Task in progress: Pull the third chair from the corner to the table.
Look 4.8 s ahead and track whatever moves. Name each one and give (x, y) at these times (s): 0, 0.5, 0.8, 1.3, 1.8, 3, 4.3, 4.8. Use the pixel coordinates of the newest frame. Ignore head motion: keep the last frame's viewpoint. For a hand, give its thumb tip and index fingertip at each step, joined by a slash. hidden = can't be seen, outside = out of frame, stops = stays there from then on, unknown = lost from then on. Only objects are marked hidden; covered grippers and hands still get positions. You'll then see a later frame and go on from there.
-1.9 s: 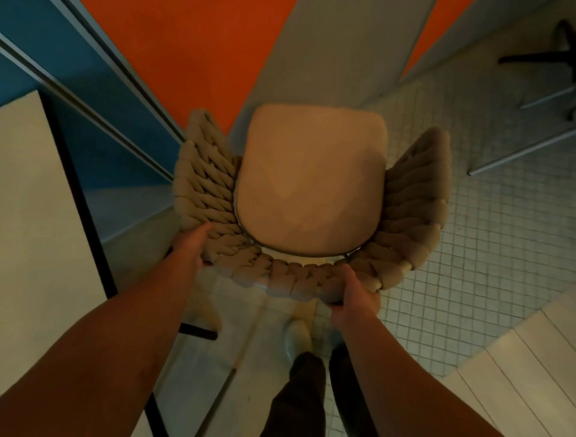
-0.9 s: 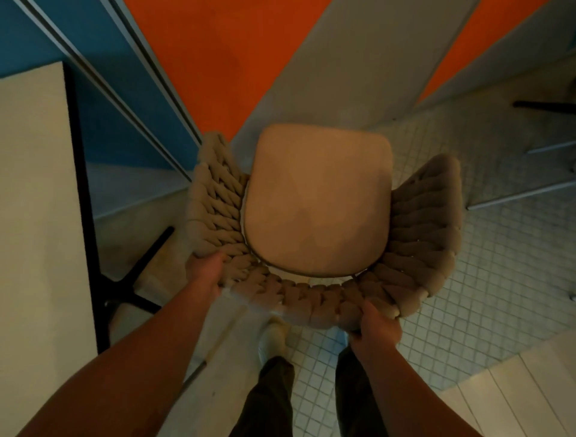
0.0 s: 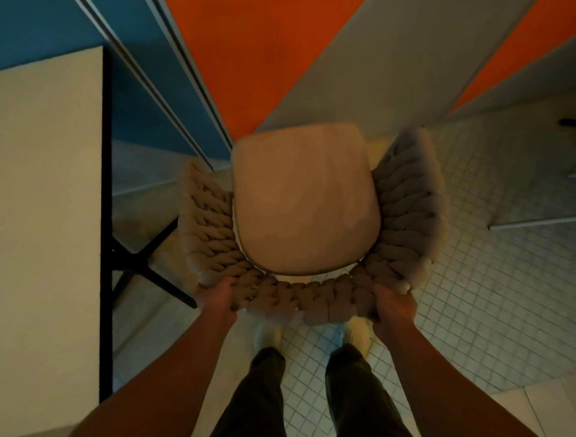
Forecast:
woven-back beige armchair: (309, 221) (303, 213) (306, 213) (302, 220) (305, 219) (315, 220) (318, 217) (321, 212)
left hand: (236, 280)/(220, 276) (227, 267)/(199, 268) (271, 291)/(255, 284) (288, 317)/(273, 279) (292, 314)/(276, 273) (366, 300)/(325, 288) (372, 299)/(327, 280) (387, 284)/(337, 271)
right hand: (368, 282)/(382, 275) (359, 264)/(393, 264) (346, 272)/(352, 257) (331, 307)/(353, 284) (332, 307)/(345, 282) (394, 269)/(388, 242) (397, 268)/(395, 239) (406, 248)/(398, 222)

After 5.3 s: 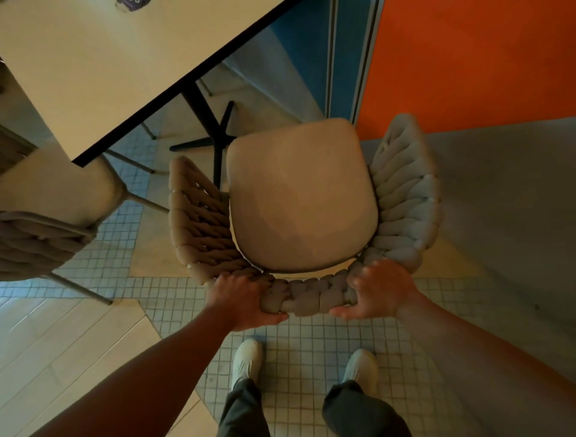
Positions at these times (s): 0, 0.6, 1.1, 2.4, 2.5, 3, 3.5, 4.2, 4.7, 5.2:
woven-back beige armchair: (304, 214) (304, 210) (297, 209) (327, 188) (325, 188) (326, 190) (340, 180) (340, 169) (322, 159) (312, 144)
left hand: (289, 315)/(279, 271) (308, 312)/(286, 278) (306, 308)/(283, 282) (361, 277)/(322, 257) (361, 277)/(320, 260) (365, 276)/(323, 264) (381, 265)/(346, 265) (385, 249)/(347, 239) (365, 227)/(328, 225) (348, 206)/(312, 209)
right hand: (333, 308)/(363, 292) (350, 303)/(371, 276) (348, 303)/(362, 271) (402, 249)/(396, 225) (397, 248)/(405, 224) (408, 246)/(394, 221) (424, 225)/(421, 204) (430, 210)/(425, 185) (405, 196)/(395, 180) (388, 178)/(381, 162)

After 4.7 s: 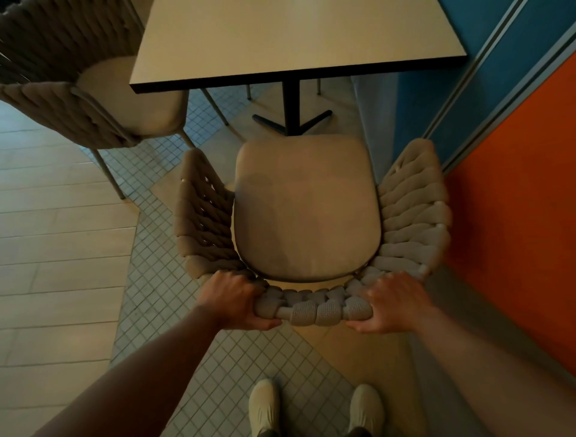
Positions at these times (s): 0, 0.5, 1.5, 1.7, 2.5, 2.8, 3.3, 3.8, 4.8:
woven-back beige armchair: (309, 227) (312, 207) (327, 183) (329, 187) (333, 187) (331, 182) (338, 184) (339, 174) (341, 167)
left hand: (281, 320)/(272, 286) (286, 288)/(274, 260) (306, 256)/(292, 235) (309, 263)/(292, 240) (315, 265)/(302, 242) (310, 255)/(296, 234) (322, 259)/(301, 237) (322, 246)/(305, 227) (332, 244)/(306, 228)
right hand: (347, 324)/(363, 298) (347, 294)/(366, 271) (365, 260)/(376, 244) (367, 266)/(379, 249) (373, 268)/(386, 249) (367, 260)/(381, 244) (377, 263)/(393, 249) (376, 248)/(389, 233) (376, 244)/(382, 227)

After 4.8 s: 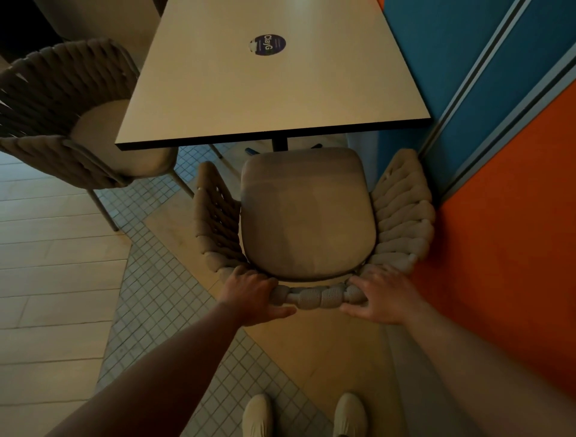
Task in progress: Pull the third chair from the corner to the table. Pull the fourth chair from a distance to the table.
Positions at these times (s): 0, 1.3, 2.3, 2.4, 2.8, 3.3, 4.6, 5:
woven-back beige armchair: (310, 227) (67, 90) stops
left hand: (297, 308)/(278, 283) (90, 434)/(89, 405) outside outside outside outside outside/(20, 89) outside/(34, 92)
right hand: (340, 308)/(351, 284) (146, 375)/(172, 326) outside outside outside outside outside outside/(6, 113)

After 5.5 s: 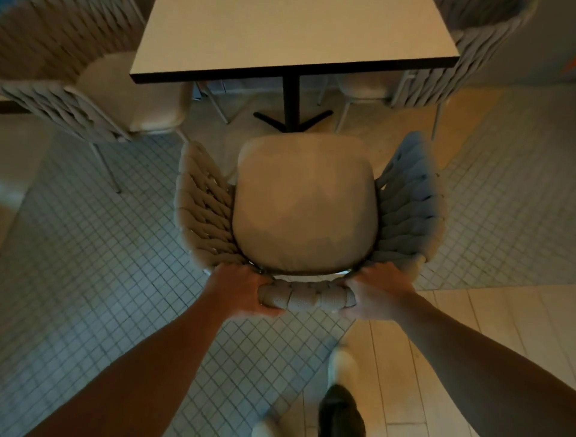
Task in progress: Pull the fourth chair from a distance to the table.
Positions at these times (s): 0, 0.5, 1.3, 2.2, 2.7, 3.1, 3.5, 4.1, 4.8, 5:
woven-back beige armchair: (306, 219) (308, 193) (306, 195) (315, 186) (315, 186) (314, 187) (313, 188) (316, 167) stops
left hand: (287, 313)/(279, 278) (297, 259)/(286, 239) (287, 262)/(282, 237) (301, 243)/(288, 226) (302, 245)/(290, 227) (301, 247)/(291, 228) (301, 248)/(289, 232) (298, 255)/(287, 223) (225, 270)/(217, 215) (208, 283)/(199, 230)
right hand: (334, 312)/(339, 286) (339, 254)/(344, 240) (331, 258)/(334, 240) (341, 243)/(349, 228) (340, 244)/(342, 228) (342, 246)/(341, 229) (344, 248)/(347, 232) (334, 244)/(342, 220) (282, 250)/(310, 203) (270, 259)/(299, 211)

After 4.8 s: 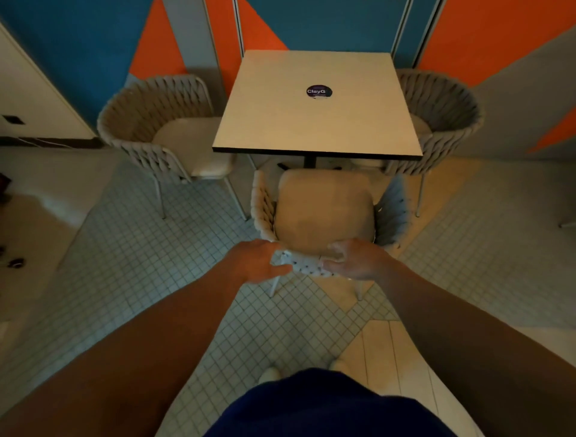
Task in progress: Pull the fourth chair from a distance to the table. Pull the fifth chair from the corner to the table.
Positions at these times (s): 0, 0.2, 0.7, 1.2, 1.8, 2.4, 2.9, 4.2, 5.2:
left hand: (292, 267)/(284, 243) (285, 272)/(274, 250) (270, 288)/(253, 273) (177, 298)/(166, 294) (69, 236)/(69, 238) (11, 161)/(18, 165) (2, 112)/(17, 115) (98, 92)/(119, 100) (123, 102)/(141, 106)
right hand: (318, 260)/(329, 241) (312, 264)/(323, 245) (288, 275)/(293, 257) (194, 273)/(205, 256) (96, 216)/(114, 208) (38, 154)/(67, 156) (29, 113)/(55, 117) (97, 98)/(111, 107) (121, 115)/(132, 124)

